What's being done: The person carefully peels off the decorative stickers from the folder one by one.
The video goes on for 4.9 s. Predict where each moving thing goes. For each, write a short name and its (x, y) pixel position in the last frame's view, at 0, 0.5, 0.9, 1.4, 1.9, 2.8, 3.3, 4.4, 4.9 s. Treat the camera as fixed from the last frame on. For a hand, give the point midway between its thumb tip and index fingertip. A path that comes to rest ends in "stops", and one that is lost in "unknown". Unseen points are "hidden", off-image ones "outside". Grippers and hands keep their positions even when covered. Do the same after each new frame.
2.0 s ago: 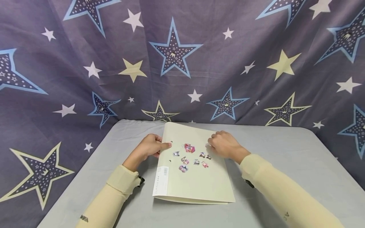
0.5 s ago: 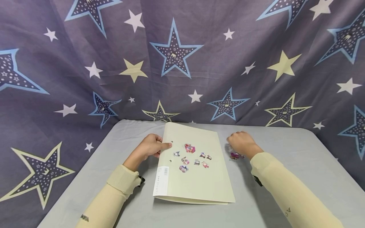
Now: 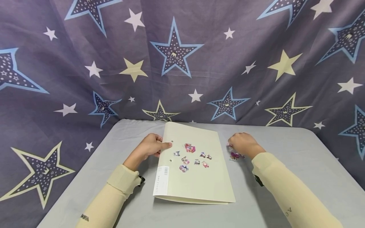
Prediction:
right hand: (227, 147) (226, 146) (224, 145) (216, 148) (209, 153) (207, 159) (206, 158) (206, 155) (207, 155)

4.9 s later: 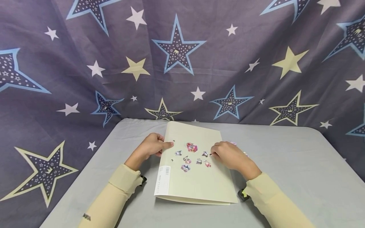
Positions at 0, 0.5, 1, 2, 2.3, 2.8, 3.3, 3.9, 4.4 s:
small dark and white cartoon sticker: (211, 155) (212, 154) (214, 153) (227, 149) (229, 147) (230, 149) (230, 151) hidden hidden
right hand: (209, 155) (210, 154) (211, 153) (227, 146) (229, 147) (230, 149) (231, 153) (223, 154) (214, 160)

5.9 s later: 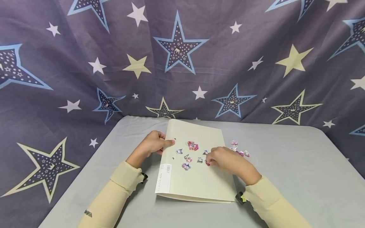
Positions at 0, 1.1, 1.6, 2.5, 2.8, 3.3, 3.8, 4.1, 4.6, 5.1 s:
small pink and white cartoon sticker: (208, 163) (207, 162) (208, 161) (211, 156) (215, 154) (224, 150) (234, 146) (238, 145) (242, 146) (242, 148)
right hand: (206, 164) (206, 161) (207, 161) (210, 155) (214, 151) (222, 147) (231, 144) (236, 144) (240, 144) (238, 148)

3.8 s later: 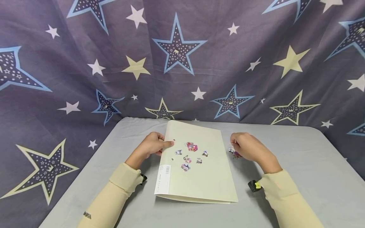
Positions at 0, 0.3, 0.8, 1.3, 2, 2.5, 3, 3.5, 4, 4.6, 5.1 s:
small pink and white cartoon sticker: (232, 146) (237, 146) (241, 146) (240, 148) (239, 149) hidden hidden hidden (240, 150) stops
right hand: (229, 145) (234, 144) (238, 145) (237, 149) (237, 150) (226, 150) (216, 151) (209, 153) (202, 157) (197, 161) (196, 162)

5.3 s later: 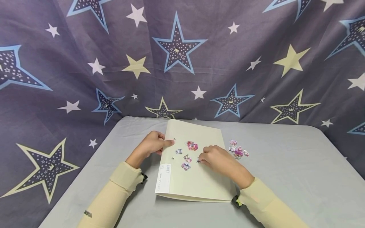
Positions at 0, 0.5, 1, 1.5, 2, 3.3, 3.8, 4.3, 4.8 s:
small purple and white cartoon sticker: (198, 161) (198, 160) (200, 157) (202, 156) (211, 151) (232, 144) (233, 145) (233, 146) hidden
right hand: (196, 161) (196, 158) (197, 156) (201, 153) (210, 149) (230, 143) (232, 147) (232, 150) (229, 149)

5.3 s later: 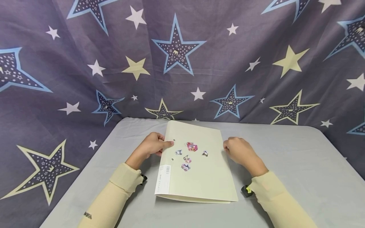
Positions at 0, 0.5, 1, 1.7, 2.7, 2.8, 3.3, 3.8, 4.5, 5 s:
right hand: (223, 150) (215, 151) (209, 154) (205, 156) (204, 154) (203, 155) (203, 155) (202, 153) (202, 150) (203, 150)

